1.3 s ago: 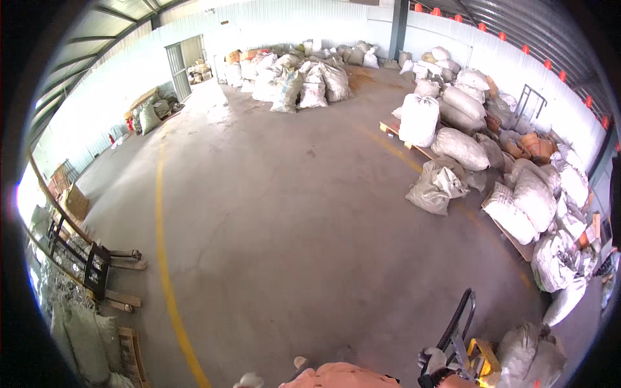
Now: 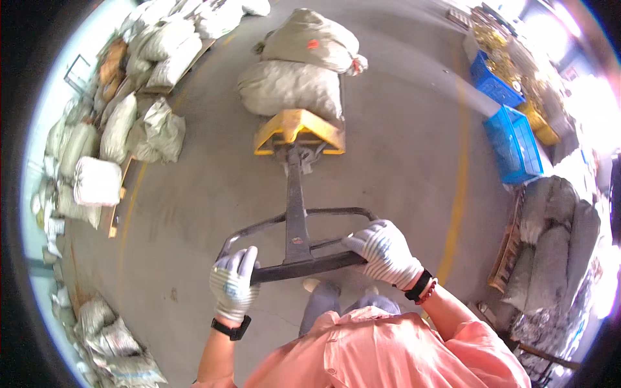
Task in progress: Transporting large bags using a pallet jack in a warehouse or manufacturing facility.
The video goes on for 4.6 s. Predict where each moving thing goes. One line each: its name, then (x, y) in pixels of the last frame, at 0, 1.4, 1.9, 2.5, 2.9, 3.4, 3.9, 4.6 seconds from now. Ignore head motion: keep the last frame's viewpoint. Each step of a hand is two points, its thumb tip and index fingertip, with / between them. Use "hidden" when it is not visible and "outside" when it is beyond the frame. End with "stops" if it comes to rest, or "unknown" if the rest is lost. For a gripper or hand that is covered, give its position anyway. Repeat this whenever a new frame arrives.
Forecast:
yellow pallet jack with black handle: (299, 131) outside outside (345, 371) (387, 372) (472, 312) (511, 219) (494, 157)
beige sack with orange label: (310, 42) (263, 374) (264, 381) (292, 316) (370, 333) (462, 249) (483, 156) (449, 125)
plain grey-green woven sack: (291, 90) (261, 381) (257, 385) (289, 340) (352, 357) (454, 299) (487, 216) (467, 164)
beige sack with black handwriting: hidden (207, 363) (212, 371) (232, 312) (310, 348) (417, 290) (464, 190) (440, 170)
left hand: (257, 268)/(255, 252) outside outside (393, 314)/(392, 311) (449, 291)/(455, 286) (498, 210)/(505, 207) (518, 139)/(524, 137) (495, 94)/(496, 90)
right hand: (357, 266)/(349, 245) (370, 372)/(376, 363) unknown

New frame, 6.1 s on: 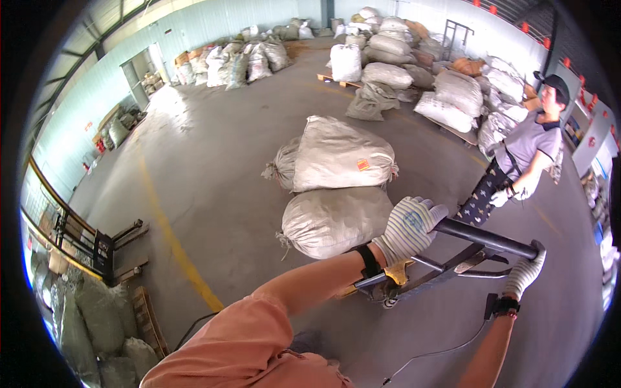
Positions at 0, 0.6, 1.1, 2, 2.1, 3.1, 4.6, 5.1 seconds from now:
yellow pallet jack with black handle: (388, 275) (381, 189) (392, 126) (300, 87) (298, 85) (239, 72) (239, 53) (255, 46)
beige sack with orange label: (342, 155) (355, 110) (349, 75) (284, 58) (283, 57) (242, 51) (248, 39) (264, 34)
plain grey-green woven sack: (337, 221) (360, 153) (355, 105) (278, 74) (277, 72) (233, 63) (240, 48) (256, 42)
beige sack with black handwriting: (286, 163) (315, 117) (323, 81) (265, 61) (265, 60) (232, 52) hidden hidden
left hand: (432, 231)/(439, 214) (433, 143)/(434, 129) (392, 103)/(392, 91) (285, 70)/(285, 63) (285, 69)/(284, 62) (226, 66)/(225, 63) (233, 47)/(233, 45) (248, 41)/(248, 40)
right hand: (526, 256)/(534, 242) (497, 137)/(495, 136) (419, 90)/(418, 85) (329, 63)/(327, 57) (327, 61)/(324, 56) (262, 53)/(261, 51) (257, 43)/(258, 41) (271, 38)/(272, 36)

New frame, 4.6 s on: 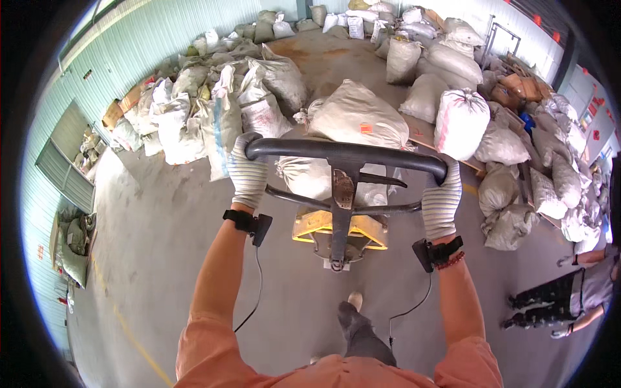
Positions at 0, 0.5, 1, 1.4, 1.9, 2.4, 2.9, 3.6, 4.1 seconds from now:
yellow pallet jack with black handle: (340, 228) (347, 167) (344, 115) (346, 86) (348, 65) (348, 48) (355, 40) (353, 29) (352, 26)
beige sack with orange label: (357, 116) (356, 89) (349, 65) (350, 50) (350, 40) (348, 30) (349, 24) (341, 18) (333, 17)
plain grey-green woven sack: (325, 179) (335, 116) (337, 73) (343, 54) (345, 40) (344, 27) (351, 23) (347, 17) (340, 15)
left hand: (260, 152)/(256, 138) (289, 86)/(287, 79) (314, 56)/(313, 49) (323, 39)/(322, 35) (331, 27)/(329, 24) (335, 17)/(334, 16) (345, 13)/(343, 12) (347, 8)/(346, 7) (348, 7)/(347, 6)
right hand: (428, 172)/(434, 161) (404, 94)/(408, 87) (396, 61)/(397, 56) (387, 42)/(387, 39) (382, 31)/(382, 28) (374, 22)/(376, 19) (377, 17)/(379, 16) (375, 11)/(376, 10) (373, 10)/(374, 9)

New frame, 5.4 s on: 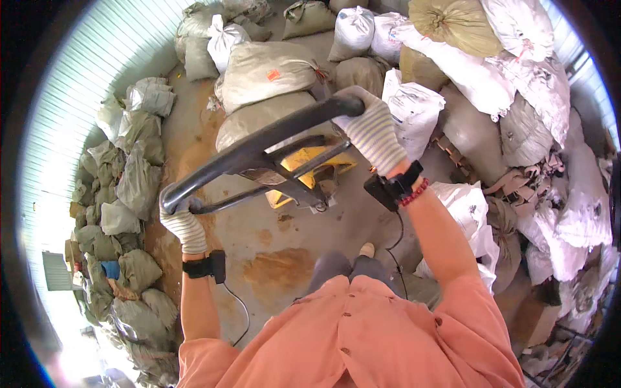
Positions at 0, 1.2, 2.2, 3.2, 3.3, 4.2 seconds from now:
yellow pallet jack with black handle: (309, 170) (285, 146) stops
beige sack with orange label: (270, 74) (282, 33) (256, 44) outside outside hidden
plain grey-green woven sack: (267, 121) (247, 64) stops
left hand: (185, 191)/(181, 188) (303, 169)/(310, 171) (252, 76)/(263, 83) outside outside (292, 35)/(296, 38)
right hand: (336, 110)/(338, 99) (387, 83)/(387, 86) (292, 50)/(294, 59) outside outside (232, 31)/(229, 34)

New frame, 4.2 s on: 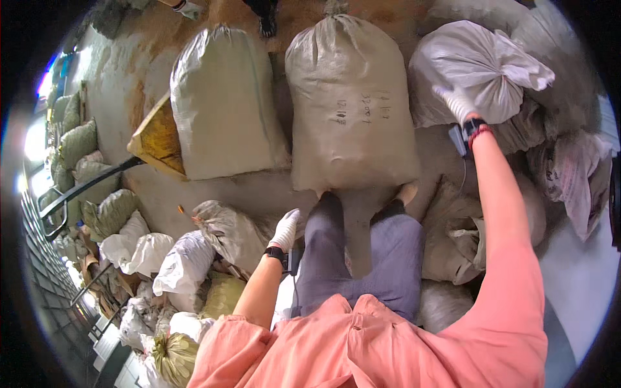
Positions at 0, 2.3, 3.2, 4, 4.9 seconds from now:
beige sack with black handwriting: (351, 105) (578, 202) (559, 203) stops
left hand: (298, 210)/(300, 209) (487, 219)/(484, 203) (275, 235)/(276, 229) (270, 253)/(272, 248) (251, 269)/(253, 269)
right hand: (434, 85)/(446, 77) (561, 231)/(566, 226) (454, 240)/(456, 231) (511, 226)/(517, 222) (378, 227)/(382, 220)

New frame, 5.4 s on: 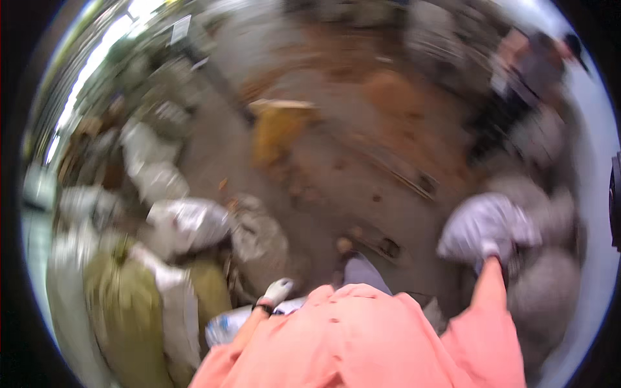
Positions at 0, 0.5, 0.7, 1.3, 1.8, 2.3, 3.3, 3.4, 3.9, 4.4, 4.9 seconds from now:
yellow pallet jack with black handle: (279, 131) (279, 131) (279, 131) (152, 97) (147, 68) (149, 59) (182, 18) (184, 14) (188, 4) outside outside
left hand: (291, 284)/(292, 283) (263, 272)/(264, 273) (253, 276)/(256, 279) (185, 199)/(187, 201) (174, 112)/(176, 112) (159, 132)/(161, 134) (172, 71)/(174, 73) (175, 66)/(177, 67) (181, 51)/(182, 53) (183, 40)/(184, 41) (183, 37)/(184, 39)
right hand: (473, 242)/(475, 230) (345, 132)/(345, 135) (252, 66)/(251, 67) (157, 61)/(161, 65) (144, 63)/(153, 67) (150, 52)/(150, 56) (176, 26)/(177, 27) (177, 23)/(178, 24) (184, 13)/(186, 14) (191, 7)/(191, 8) (191, 4)/(192, 4)

